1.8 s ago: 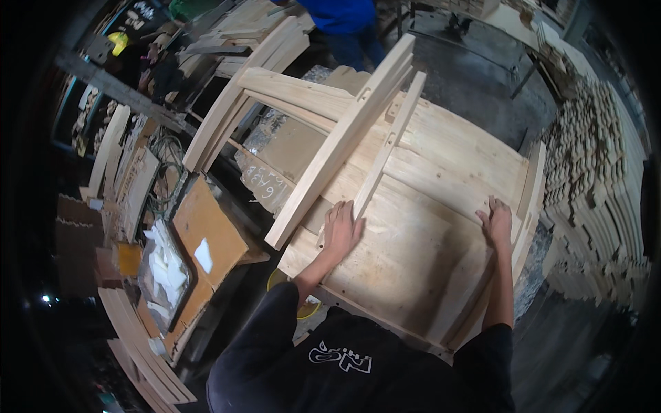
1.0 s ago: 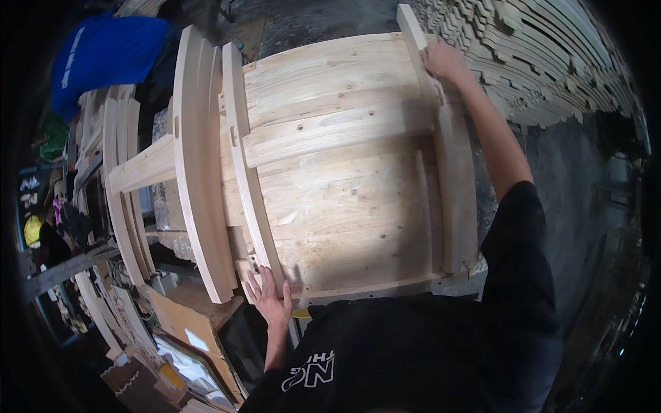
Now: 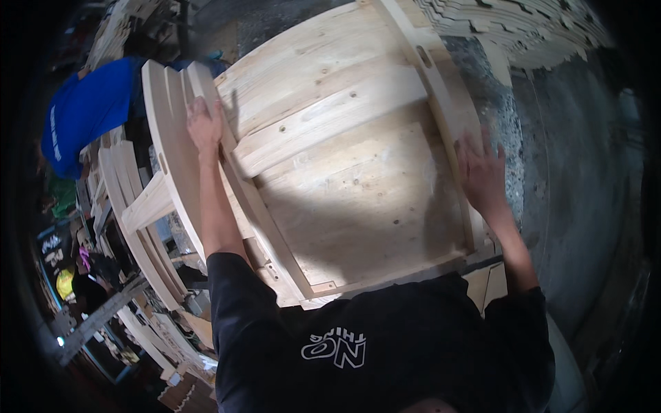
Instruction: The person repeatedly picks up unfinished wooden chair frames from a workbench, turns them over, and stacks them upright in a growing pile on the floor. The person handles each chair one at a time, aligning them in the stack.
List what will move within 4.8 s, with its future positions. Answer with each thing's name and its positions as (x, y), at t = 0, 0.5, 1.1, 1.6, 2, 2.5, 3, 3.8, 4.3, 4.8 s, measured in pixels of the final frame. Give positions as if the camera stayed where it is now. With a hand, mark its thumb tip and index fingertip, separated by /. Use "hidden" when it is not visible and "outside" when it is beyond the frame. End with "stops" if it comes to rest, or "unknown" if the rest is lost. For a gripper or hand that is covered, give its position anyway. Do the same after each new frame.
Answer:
H-shaped wooden chair frame: (330, 120) (331, 129) (324, 123) (371, 118) (312, 146) (306, 123) (288, 140) (287, 135) (346, 220) (405, 363)
left hand: (221, 100)/(200, 95) (215, 101)/(200, 91) (273, 126)/(247, 117) (294, 253)/(256, 241) (301, 264)/(272, 267) (307, 267)/(278, 265) (310, 274)/(284, 269) (287, 268)/(266, 264) (272, 315)/(238, 315) (287, 395)/(277, 349)
right hand: (464, 156)/(465, 137) (457, 153)/(460, 136) (462, 188)/(479, 187) (472, 177)/(484, 179) (477, 172)/(497, 175) (434, 48)/(446, 51) (333, 94)/(345, 83) (268, 129)/(332, 97) (293, 293)/(378, 220) outside/(433, 387)

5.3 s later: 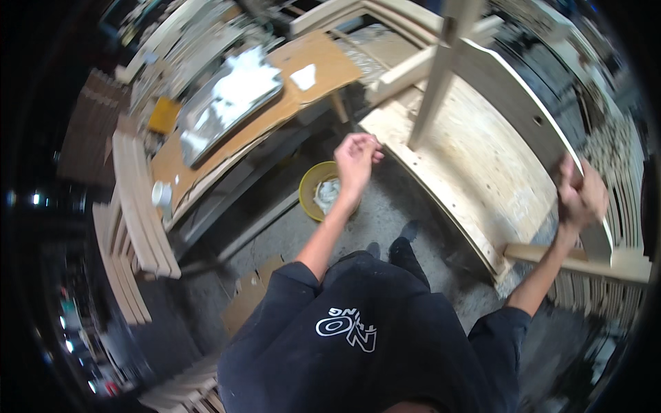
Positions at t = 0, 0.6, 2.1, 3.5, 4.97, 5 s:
H-shaped wooden chair frame: (537, 136) (552, 141) (557, 126) (552, 122) (557, 127) (556, 126)
small white wiping cloth: (304, 76) (294, 63) (605, 222) (611, 225) (323, 70) (320, 65)
left hand: (371, 137)/(374, 137) (305, 67)/(299, 61) (579, 158)/(575, 128) (575, 166)/(557, 128) (586, 182)/(579, 151) (587, 183)/(580, 152)
right hand: (565, 154)/(579, 161) (552, 129)/(568, 145) (603, 209)/(607, 216) (603, 223)/(616, 221) (320, 62)/(330, 54) (323, 59)/(334, 51)

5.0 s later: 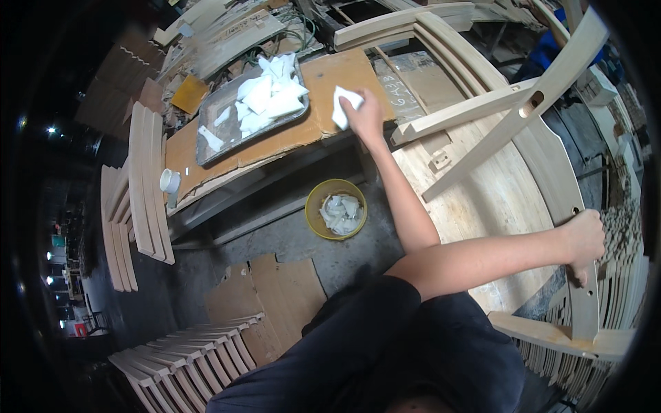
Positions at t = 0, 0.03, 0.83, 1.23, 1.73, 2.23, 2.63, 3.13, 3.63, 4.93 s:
H-shaped wooden chair frame: (568, 222) (568, 221) (564, 221) (533, 281) (473, 389) (433, 322) (372, 281) outside outside outside
small white wiping cloth: (344, 105) (342, 99) (325, 102) stops
left hand: (577, 287)/(583, 252) (577, 288)/(583, 254) (577, 274)/(571, 230) (439, 212)/(457, 201) (427, 248)/(405, 266) (365, 256)/(362, 327) (244, 284)/(283, 334) outside unknown
right hand: (341, 98)/(355, 90) (345, 94)/(359, 87) (521, 365)/(522, 360) (525, 403)/(541, 372) outside (517, 388)/(530, 362) (519, 243)/(521, 208) (306, 264)/(279, 225) (226, 388)/(197, 383) (262, 391)/(254, 385)

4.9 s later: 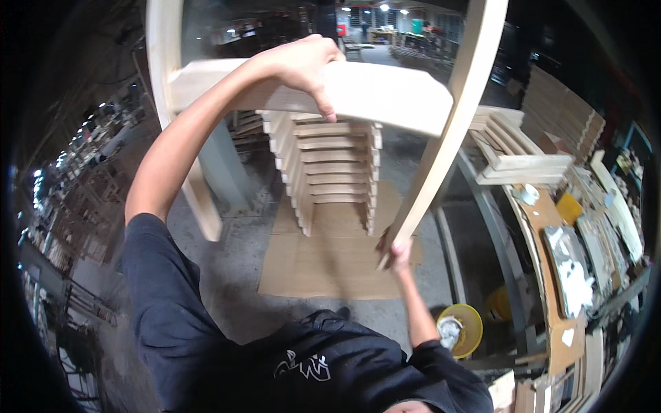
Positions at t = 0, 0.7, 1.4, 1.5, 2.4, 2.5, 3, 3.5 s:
H-shaped wooden chair frame: (315, 89) (287, 53) (292, 76) (295, 73) (298, 62) (298, 62) (304, 65) (308, 66)
left hand: (325, 112)/(331, 77) (204, 111)/(206, 105) (226, 111)/(234, 117) (223, 121)/(228, 121) (248, 97)/(248, 90) (250, 98)/(248, 91) (250, 107)/(248, 100) (251, 109)/(245, 101)
right hand: (398, 235)/(391, 227) (411, 122)/(392, 136) (387, 108)/(379, 127) (379, 115)/(387, 126) (365, 84)/(378, 84) (364, 84)/(376, 85) (359, 94)/(371, 91) (362, 100)/(371, 89)

